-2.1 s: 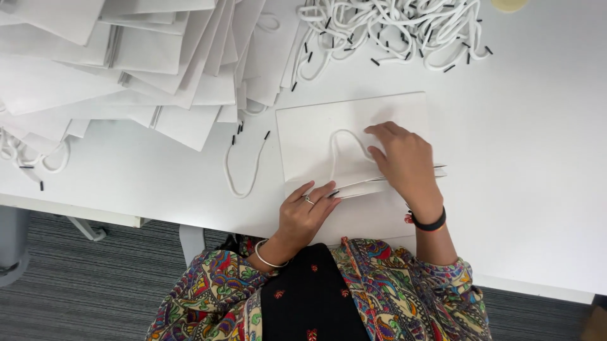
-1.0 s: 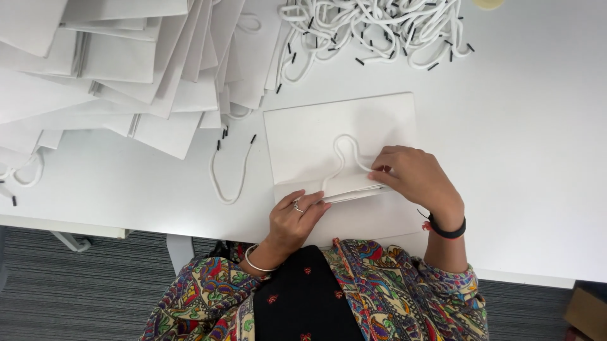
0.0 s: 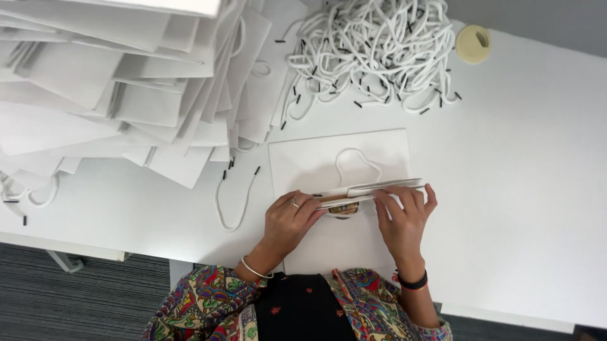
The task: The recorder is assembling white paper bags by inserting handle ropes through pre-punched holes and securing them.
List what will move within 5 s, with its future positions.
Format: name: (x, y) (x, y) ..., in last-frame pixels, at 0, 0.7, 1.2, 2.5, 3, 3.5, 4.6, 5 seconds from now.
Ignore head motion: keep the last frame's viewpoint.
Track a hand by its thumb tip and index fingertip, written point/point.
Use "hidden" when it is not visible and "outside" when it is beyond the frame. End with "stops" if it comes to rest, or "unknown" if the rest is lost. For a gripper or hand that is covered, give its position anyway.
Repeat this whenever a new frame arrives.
white paper bag with logo and rope handles: (343, 201) (344, 205) (343, 210) (348, 192) (334, 196) (337, 197) (333, 189) (335, 190)
left hand: (325, 209)/(317, 204) (320, 202)/(320, 193) (298, 207)/(274, 174) (289, 189)/(262, 155) (322, 217)/(322, 210) (333, 247)/(328, 237) (321, 212)/(329, 202) (328, 214)/(334, 189)
right hand: (376, 199)/(375, 193) (380, 199)/(386, 194) (399, 197)/(417, 184) (411, 190)/(430, 174) (381, 176)/(388, 158) (355, 147)/(358, 146) (333, 207)/(331, 184) (332, 214)/(331, 206)

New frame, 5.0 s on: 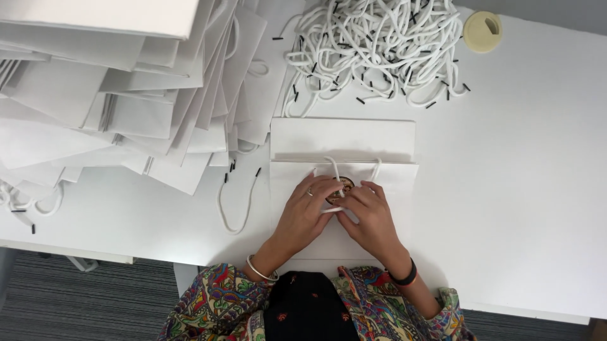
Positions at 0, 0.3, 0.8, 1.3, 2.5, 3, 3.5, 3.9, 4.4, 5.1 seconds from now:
left hand: (335, 211)/(341, 186) (333, 189)/(338, 163) (320, 184)/(322, 170) (321, 188)/(321, 171) (323, 215)/(314, 206) (320, 213)/(317, 195) (321, 208)/(316, 206) (321, 195)/(314, 197) (320, 186)/(317, 177) (318, 181)/(313, 183)
right hand: (338, 212)/(337, 204) (361, 196)/(371, 196) (383, 158)/(382, 151) (395, 200)/(405, 192) (353, 213)/(358, 201) (351, 208)/(356, 201) (355, 189)/(356, 191) stops

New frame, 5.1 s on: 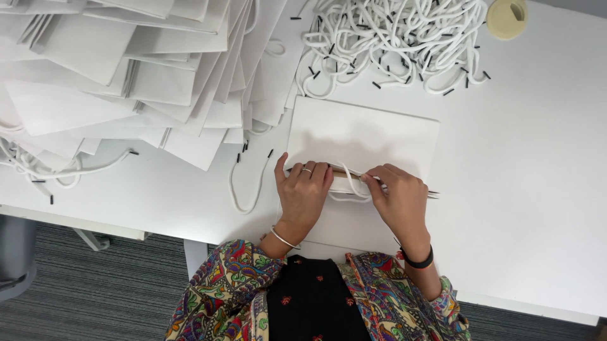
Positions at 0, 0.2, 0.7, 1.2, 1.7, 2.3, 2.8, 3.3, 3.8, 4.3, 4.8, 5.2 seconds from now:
white paper bag with logo and rope handles: (359, 178) (359, 180) (360, 185) (358, 195) (355, 193) (363, 192) (431, 97) outside outside outside stops
white rope with black tips: (247, 200) (247, 200) (247, 200) (247, 200) (247, 200) (247, 200) (247, 200) (247, 200) (247, 200) (247, 200) (266, 166) (307, 119)
pile of white ropes: (396, 40) (396, 40) (396, 40) (396, 40) (396, 40) (396, 40) (396, 40) (396, 40) (396, 40) (396, 40) (413, 6) (379, 28)
left hand: (328, 169)/(323, 171) (324, 166)/(320, 173) (328, 170)/(324, 172) (334, 184)/(325, 177) (298, 197)/(279, 168) (290, 204)/(271, 167) (279, 217)/(245, 178) (261, 203)/(227, 179) (253, 197)/(225, 178) (261, 197)/(249, 181) (279, 174)/(275, 165) (332, 120)/(328, 117)
right hand: (365, 175)/(369, 178) (365, 174)/(368, 178) (368, 180)/(369, 179) (476, 221)/(485, 197) (438, 204)/(444, 204) (440, 201)/(461, 175) (517, 185)/(549, 141) outside outside outside (430, 54)/(449, 37) (392, 81)/(405, 55)

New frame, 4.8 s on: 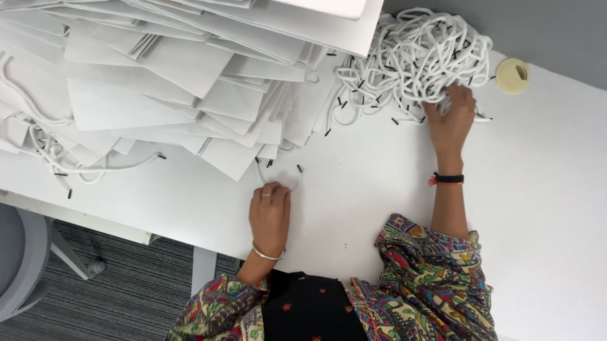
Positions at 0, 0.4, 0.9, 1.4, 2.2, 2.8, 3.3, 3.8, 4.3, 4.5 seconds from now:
white rope with black tips: (278, 188) (324, 149) (350, 135) hidden hidden hidden hidden hidden hidden hidden
pile of white ropes: (417, 62) (391, 78) (396, 68) (393, 64) (375, 76) stops
left hand: (289, 196)/(287, 188) (346, 152)/(343, 149) (347, 149)/(351, 135) (324, 187)/(329, 179) (212, 290)/(187, 297) unknown
right hand: (429, 102)/(446, 90) (400, 123)/(412, 102) (400, 156)/(430, 129) (372, 134)/(393, 105) (379, 131)/(394, 107) (367, 128)/(379, 105) (366, 128)/(377, 106) (361, 129)/(376, 107) (315, 168)/(315, 157) (293, 180)/(290, 172)

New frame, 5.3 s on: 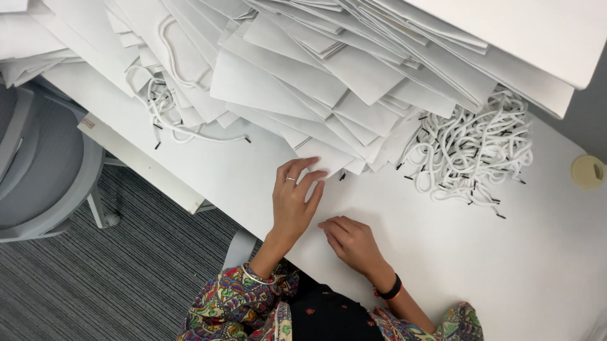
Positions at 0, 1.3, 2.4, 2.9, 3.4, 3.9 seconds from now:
white paper bag with round logo: hidden outside (418, 249) (435, 252) stops
white rope with black tips: hidden hidden (480, 194) (488, 234) (475, 227) (452, 212)
white rope with black tips: hidden hidden hidden (501, 220) (489, 220) (479, 231)
left hand: (321, 182)/(324, 173) (433, 272)/(439, 274) (393, 229)/(401, 203) (433, 283)/(465, 262) (416, 254)/(434, 250) (406, 232)/(410, 230)
right hand: (329, 232)/(323, 226) (580, 300)/outside (486, 215)/(481, 204) (453, 281)/(454, 279) (455, 241)/(463, 239) (453, 260)/(456, 259)

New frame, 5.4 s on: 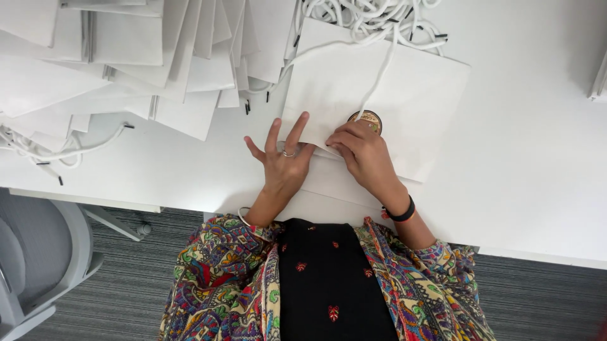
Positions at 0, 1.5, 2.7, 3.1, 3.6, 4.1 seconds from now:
white paper bag with round logo: (365, 128) (356, 116) (360, 103) (359, 101) (353, 118) (354, 118)
white rope with black tips: (377, 83) (380, 130) (379, 118) (380, 117) (375, 123) (378, 123)
left hand: (311, 142)/(311, 151) (337, 157)/(332, 163) (359, 177)/(354, 152) (361, 154)/(358, 153) (356, 148)/(357, 145) (356, 149)/(359, 147)
right hand: (335, 143)/(331, 142) (390, 136)/(386, 132) (392, 148)/(385, 141) (389, 143)/(385, 134) (388, 159)/(383, 148) (382, 156)/(386, 149)

